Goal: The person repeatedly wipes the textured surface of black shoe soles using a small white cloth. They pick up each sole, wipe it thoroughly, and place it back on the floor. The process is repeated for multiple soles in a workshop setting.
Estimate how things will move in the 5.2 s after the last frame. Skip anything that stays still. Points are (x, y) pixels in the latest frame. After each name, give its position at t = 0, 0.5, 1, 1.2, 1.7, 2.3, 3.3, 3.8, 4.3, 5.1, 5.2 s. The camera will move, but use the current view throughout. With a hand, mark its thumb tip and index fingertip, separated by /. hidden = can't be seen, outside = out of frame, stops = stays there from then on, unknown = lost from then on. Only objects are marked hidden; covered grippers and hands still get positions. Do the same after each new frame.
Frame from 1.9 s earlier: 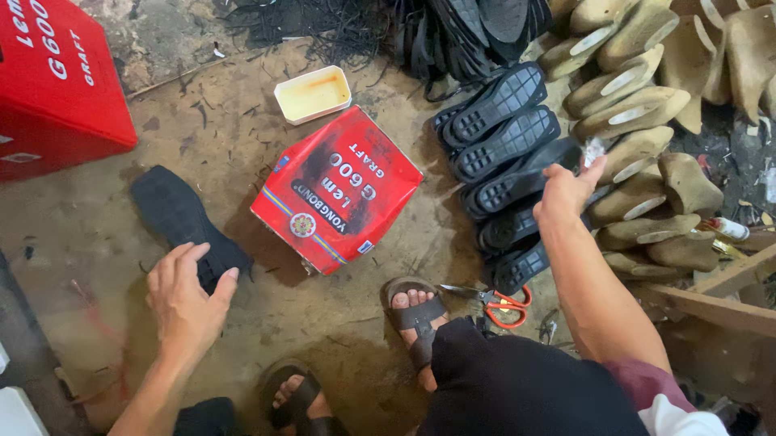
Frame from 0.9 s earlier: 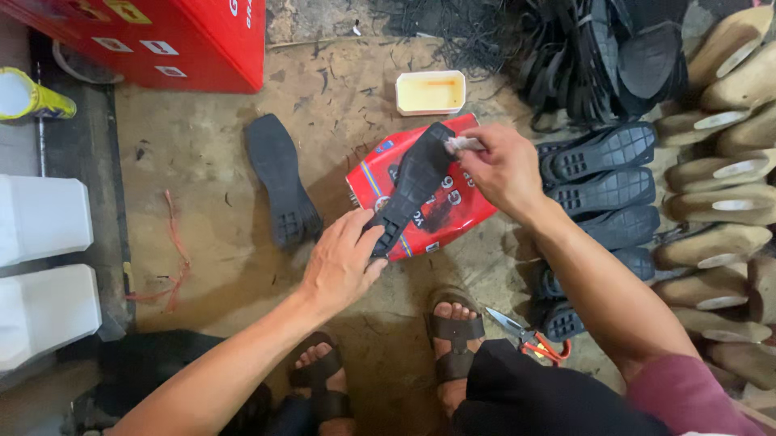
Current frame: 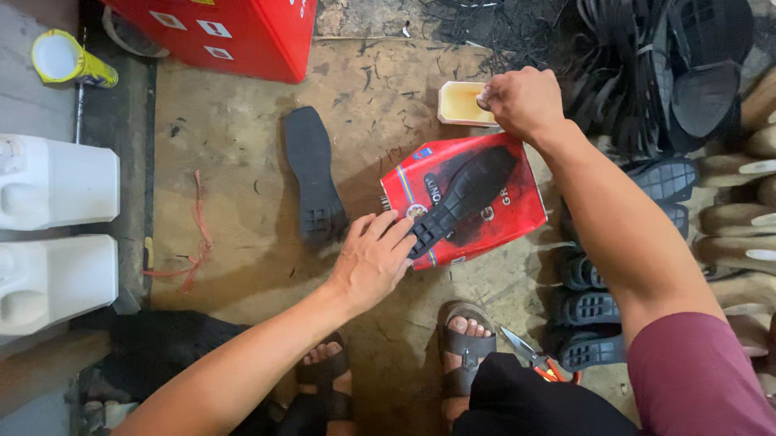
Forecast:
small white cloth: (485, 99) (491, 97) (484, 175) (445, 215) (500, 149) (468, 225) (415, 254) (423, 263) (478, 208) (441, 223) (464, 174)
left hand: (406, 265)/(413, 238) (407, 265)/(413, 236) (407, 262)/(413, 236) (405, 263)/(411, 237) (405, 261)/(412, 236) (404, 264)/(411, 238) (393, 240)/(390, 223) (401, 245)/(398, 228) (399, 239)/(390, 219) (418, 254)/(415, 231) (416, 255)/(415, 232)
right hand: (476, 99)/(479, 97) (485, 96)/(490, 94) (484, 190)/(478, 181) (461, 223)/(449, 213) (495, 156)/(496, 151) (485, 226)/(479, 217) (444, 270)/(417, 258) (446, 273)/(426, 256) (489, 224)/(477, 211) (458, 231)/(449, 221) (473, 183)/(468, 179)

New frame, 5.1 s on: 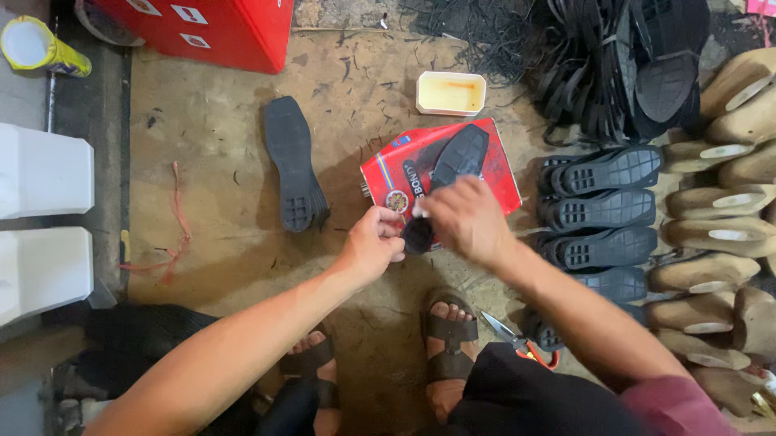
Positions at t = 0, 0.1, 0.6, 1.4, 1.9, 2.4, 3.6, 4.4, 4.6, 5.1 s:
small white cloth: (421, 208) (442, 161) (454, 206) (543, 231) (652, 323) (642, 238) (442, 180) (420, 227) (471, 171) (395, 217)
black shoe sole: (449, 177) (439, 198) (446, 189) (546, 289) (617, 321) (614, 293) stops
black shoe sole: (291, 163) (291, 163) (291, 163) (291, 163) (291, 163) (286, 169) (421, 202) (431, 197) (431, 198) (436, 184)
left hand: (400, 243)/(397, 221) (398, 244)/(397, 222) (399, 246)/(398, 225) (411, 323)/(415, 292) (333, 254)/(334, 232) (290, 223)/(281, 203) (380, 265)/(387, 234) (382, 261)/(390, 235) (388, 258)/(391, 228) (372, 244)/(375, 223)
right hand: (437, 216)/(428, 206) (451, 169)/(445, 165) (468, 212)/(465, 195) (504, 278)/(553, 228) (605, 322)/(662, 330) (613, 254)/(654, 232) (455, 188)/(454, 174) (440, 227)/(434, 214) (468, 183)/(468, 172) (402, 230)/(398, 216)

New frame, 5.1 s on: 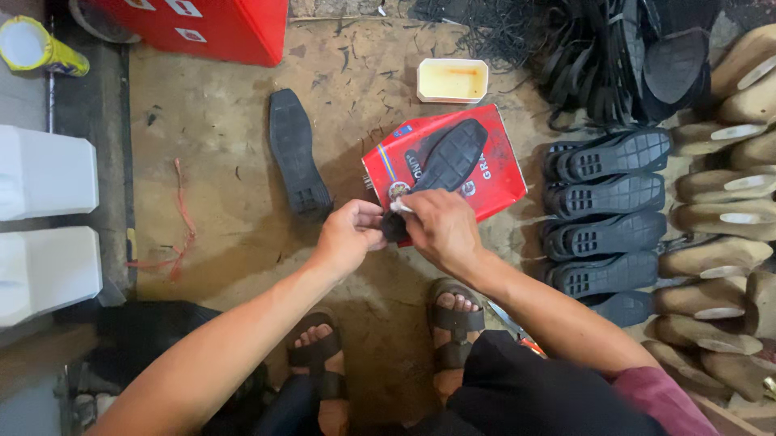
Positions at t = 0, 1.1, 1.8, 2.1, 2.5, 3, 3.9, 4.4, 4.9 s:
small white cloth: (400, 206) (469, 163) (477, 124) (481, 120) (444, 204) (475, 210) (629, 291) (637, 348) (639, 229)
black shoe sole: (440, 172) (433, 179) (436, 191) (437, 191) (435, 190) (437, 199) (612, 315) (604, 342) (580, 317)
left hand: (377, 235)/(380, 214) (381, 233)/(385, 217) (377, 240)/(382, 225) (378, 240)/(384, 225) (377, 241)/(383, 225) (380, 251)/(384, 235) (338, 273)/(339, 248) (286, 249)/(276, 219) (312, 213)/(296, 196)
right hand: (407, 219)/(402, 205) (468, 184)/(461, 169) (474, 144)/(468, 138) (486, 133)/(483, 125) (460, 219)/(451, 205) (483, 221)/(497, 187) (570, 326)/(641, 294) (593, 352)/(646, 355) (612, 254)/(649, 220)

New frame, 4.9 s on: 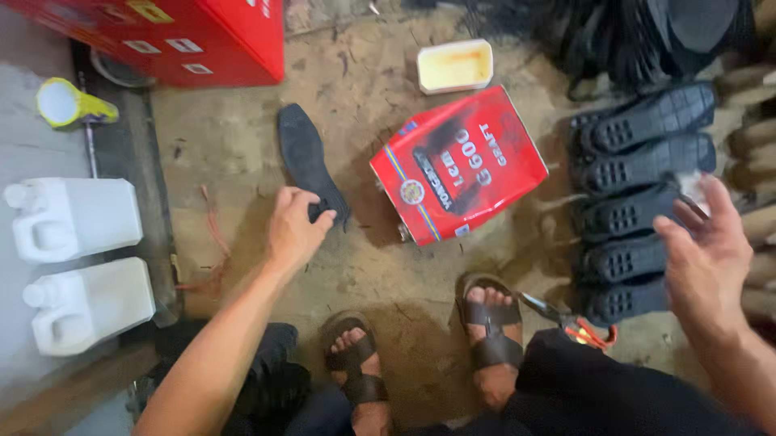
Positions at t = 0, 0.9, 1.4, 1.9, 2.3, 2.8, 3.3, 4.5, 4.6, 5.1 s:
small white cloth: (691, 189) (443, 184) (448, 203) (453, 222) (453, 248) (481, 180) (517, 92) (466, 51) (469, 50) (500, 138)
black shoe sole: (307, 161) (296, 165) (466, 279) (351, 222) (323, 208) (403, 119) (442, 176) (452, 168) stops
left hand: (333, 215)/(315, 200) (296, 217)/(292, 202) (484, 204)/(535, 175) outside (283, 205)/(297, 185) (367, 204)/(374, 180) (401, 250)/(408, 220) (415, 253)/(418, 224) (416, 254)/(418, 224) (417, 248)/(417, 212)
right hand: (660, 221)/(703, 178) (460, 210)/(441, 170) (472, 218)/(451, 187) (481, 243)/(460, 210) (480, 267)/(451, 236) (499, 181)/(493, 168) (512, 100)/(517, 84) (454, 54)/(459, 48) (456, 53)/(465, 47) (494, 156)/(488, 144)

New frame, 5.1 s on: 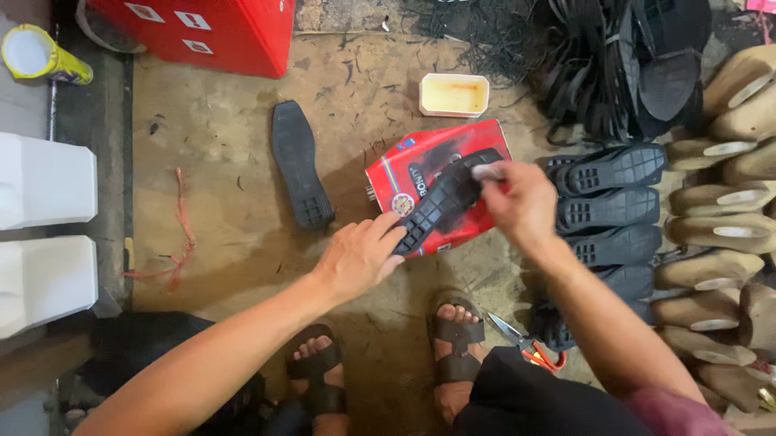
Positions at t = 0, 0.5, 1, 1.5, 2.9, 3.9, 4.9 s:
small white cloth: (486, 173) (443, 181) (456, 209) (431, 207) (490, 175) (501, 197) (646, 176)
black shoe sole: (446, 199) (436, 208) (447, 197) (449, 193) (442, 199) (471, 218) (606, 176)
left hand: (398, 264)/(403, 230) (394, 261)/(400, 232) (395, 261)/(399, 231) (383, 240)/(385, 223) (383, 243)/(383, 227) (429, 277)/(428, 256) (316, 240)/(295, 207)
right hand: (479, 188)/(474, 177) (459, 187)/(453, 176) (472, 217)/(466, 205) (437, 217)/(433, 206) (494, 194)/(486, 182) (475, 263)/(514, 194) (601, 188)/(660, 170)

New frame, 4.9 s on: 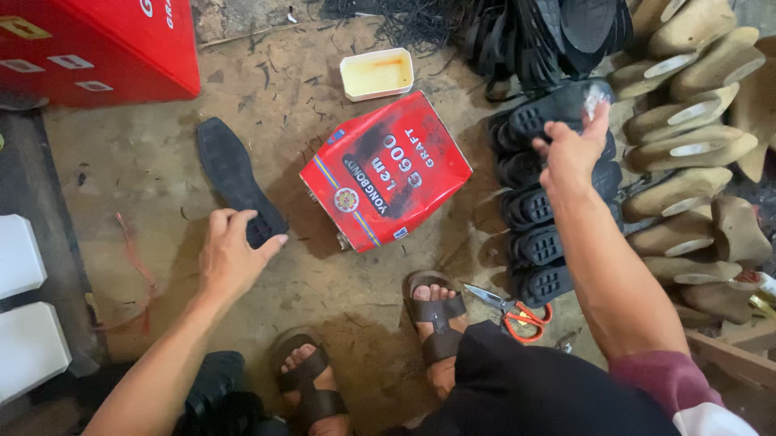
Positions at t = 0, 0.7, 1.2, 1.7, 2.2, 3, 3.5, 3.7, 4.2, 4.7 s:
small white cloth: (594, 102) (481, 109) (400, 115) (419, 117) (401, 139) (365, 236) (404, 149) (388, 170) (419, 89) (410, 189)
black shoe sole: (236, 178) (362, 166) (375, 172) (375, 168) (377, 173) (387, 160) (385, 165) stops
left hand: (279, 242)/(251, 214) (348, 245)/(343, 221) (362, 256)/(361, 231) (362, 250)/(361, 232) (347, 241)/(338, 217) (345, 227)/(340, 211) stops
right hand: (552, 124)/(607, 93) (491, 116)/(494, 101) (407, 134)/(398, 121) (429, 132)/(423, 120) (407, 153)/(398, 143) (396, 237)/(368, 229) (417, 168)/(402, 156) (416, 162)/(404, 154) (423, 109)/(412, 97) (417, 204)/(412, 171)

